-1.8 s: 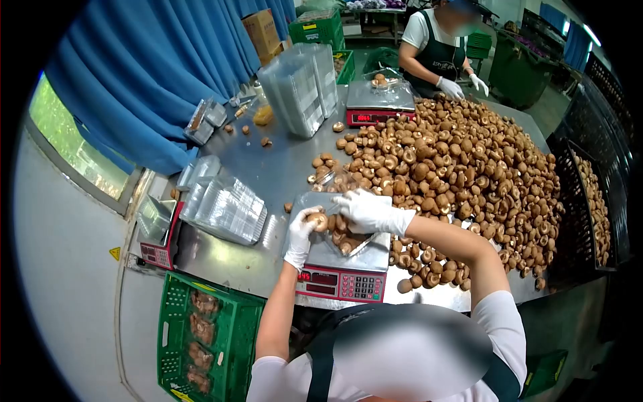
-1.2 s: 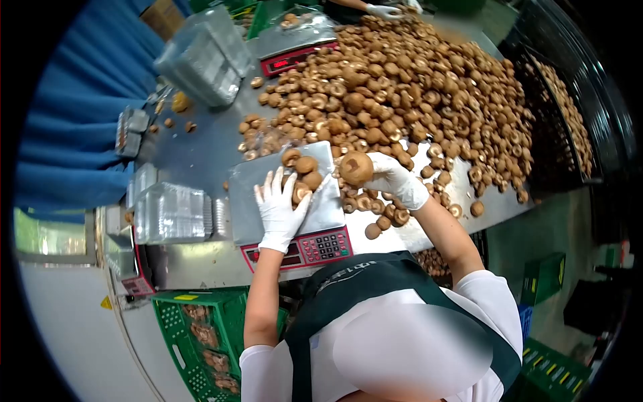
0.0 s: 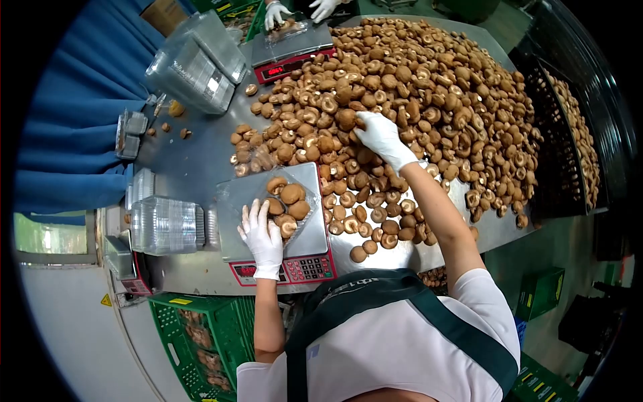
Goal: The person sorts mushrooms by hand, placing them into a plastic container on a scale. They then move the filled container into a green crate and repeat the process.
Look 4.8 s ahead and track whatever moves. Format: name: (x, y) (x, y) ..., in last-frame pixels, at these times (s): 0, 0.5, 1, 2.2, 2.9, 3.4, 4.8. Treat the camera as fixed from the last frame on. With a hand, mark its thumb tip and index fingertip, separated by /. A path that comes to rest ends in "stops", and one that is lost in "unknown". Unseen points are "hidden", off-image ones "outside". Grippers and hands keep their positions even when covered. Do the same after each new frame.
brown mushroom: (347, 119) (366, 134) hidden hidden hidden hidden hidden
brown mushroom: hidden hidden (459, 126) (271, 199) (273, 196) (276, 189) hidden
left hand: (271, 224)/(266, 203) (270, 220)/(270, 201) (269, 220)/(268, 199) (193, 222)/(195, 215) (258, 244)/(241, 226) (270, 244)/(266, 240) (169, 305)/(166, 303)
right hand: (356, 130)/(358, 114) (375, 140)/(372, 123) (452, 131)/(464, 117) (308, 186)/(304, 165) (325, 174)/(326, 163) (325, 192)/(324, 194) (285, 300)/(286, 292)

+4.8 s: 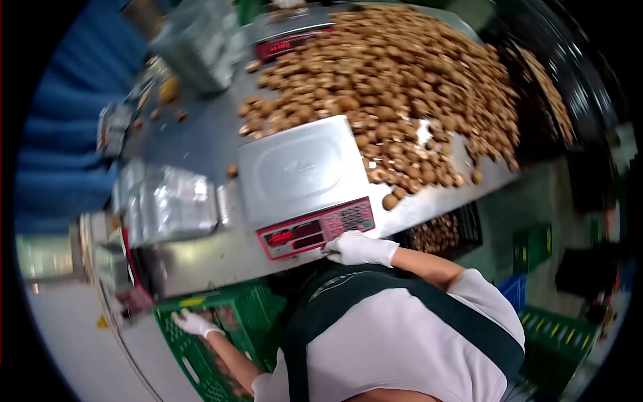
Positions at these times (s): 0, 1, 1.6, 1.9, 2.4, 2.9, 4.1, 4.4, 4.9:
clear plastic clamshell container: hidden (172, 200) (139, 161) (294, 163) (324, 158) stops
few brown mushrooms: hidden (449, 179) (468, 169) hidden hidden hidden hidden hidden hidden
handful of three mushrooms: hidden hidden hidden hidden (401, 179) (405, 165) (391, 180) (394, 178) (409, 176)
left hand: (180, 309)/(176, 307) (155, 192)/(155, 193) (117, 172)/(113, 171) (289, 202)/(295, 189) (418, 179)/(413, 163) (410, 152)/(414, 149) (384, 164)/(400, 160) (385, 161)/(409, 152) (442, 171)/(427, 154)
right hand: (330, 258)/(328, 252) (442, 185)/(443, 180) (480, 170)/(467, 158) (452, 167)/(447, 163) (430, 163)/(426, 157) (474, 150)/(462, 143) (425, 151)/(421, 135) (430, 167)/(429, 147) (432, 172)/(431, 155)

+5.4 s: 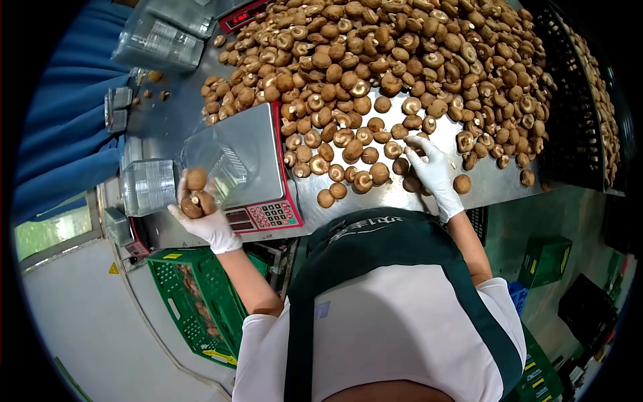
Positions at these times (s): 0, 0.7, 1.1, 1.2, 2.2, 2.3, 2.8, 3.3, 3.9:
handful of three mushrooms: (197, 196) (204, 181) stops
small heap of mushrooms: hidden (398, 164) (414, 167) (422, 167) (391, 175) (396, 177) (405, 177) (463, 209) hidden
left hand: (171, 202)/(183, 178) (362, 187)/(344, 149) (401, 194)/(407, 156) (405, 192)/(414, 167) (381, 177)/(370, 145) (386, 194)/(383, 160) (385, 202)/(385, 151) (452, 224)/(459, 180) (412, 172)/(416, 143)
right hand: (406, 151)/(407, 140) (433, 133)/(440, 120) (428, 150)/(435, 131) (442, 148)/(449, 134) (394, 152)/(398, 138) (404, 159)/(409, 144) (401, 149)/(407, 135) (461, 202)/(466, 187) (455, 160)/(474, 142)

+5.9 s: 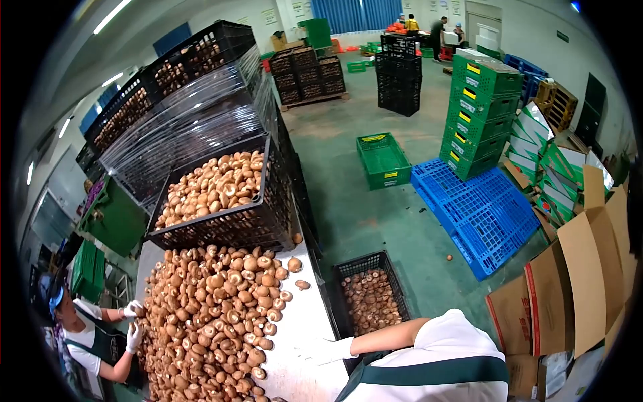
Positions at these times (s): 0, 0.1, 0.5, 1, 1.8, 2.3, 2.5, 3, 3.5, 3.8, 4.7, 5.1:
cluster of loose mushrooms: hidden hidden hidden (220, 378) (208, 381) (264, 393) (282, 393) (278, 395) (301, 398) (309, 394) (311, 401) outside

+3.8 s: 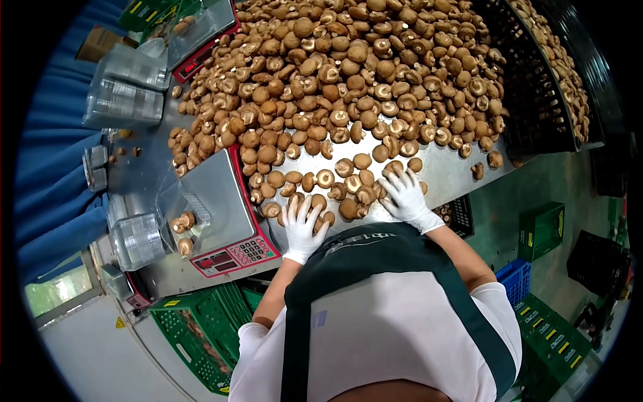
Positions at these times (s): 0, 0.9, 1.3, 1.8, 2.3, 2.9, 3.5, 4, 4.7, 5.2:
cluster of loose mushrooms: (347, 191) (337, 197) (330, 191) hidden hidden hidden hidden hidden hidden hidden
handful of brown mushrooms: hidden hidden hidden (339, 193) (339, 193) (369, 199) (367, 212) hidden hidden hidden
few brown mushrooms: hidden hidden hidden hidden hidden hidden hidden hidden (361, 173) (336, 199)
pair of brown mushrooms: hidden hidden hidden hidden hidden hidden hidden hidden (285, 194) (307, 219)
left hand: (327, 223)/(320, 206) (321, 222)/(311, 203) (323, 204)/(302, 181) (284, 152)/(275, 143) (306, 189)/(297, 172) (363, 217)/(357, 190) (340, 204)/(337, 180) (394, 201)/(401, 179) (289, 195)/(287, 188) (311, 222)/(308, 208)
right hand: (383, 200)/(381, 179) (376, 197)/(379, 183) (346, 170)/(341, 148) (363, 132)/(356, 127) (327, 156)/(322, 140) (385, 172)/(364, 175) (378, 200)/(356, 203) (472, 205)/(468, 199) (368, 172)/(363, 168) (336, 212)/(333, 201)

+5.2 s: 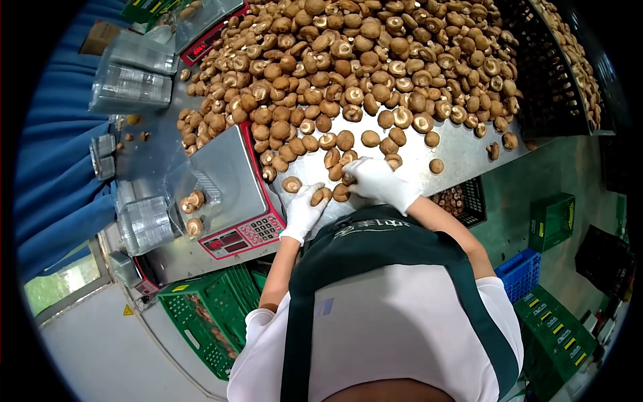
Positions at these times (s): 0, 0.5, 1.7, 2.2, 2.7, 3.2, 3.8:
few brown mushrooms: (351, 175) (364, 171) (456, 194) hidden hidden hidden hidden
pair of brown mushrooms: (320, 196) (313, 179) hidden hidden hidden hidden hidden
few brown mushrooms: hidden hidden (392, 154) (391, 153) (390, 156) (447, 167) hidden
left hand: (325, 199)/(321, 184) (315, 181)/(314, 169) (338, 158)/(319, 131) (350, 183)/(344, 149) (339, 192)/(332, 174) (319, 145)/(307, 129) (362, 188)/(359, 166)
right hand: (351, 188)/(348, 176) (358, 172)/(357, 162) (469, 187)/(453, 182) (401, 150)/(390, 142) (395, 143)/(386, 133) (454, 177)/(457, 159) (408, 109)/(418, 89)

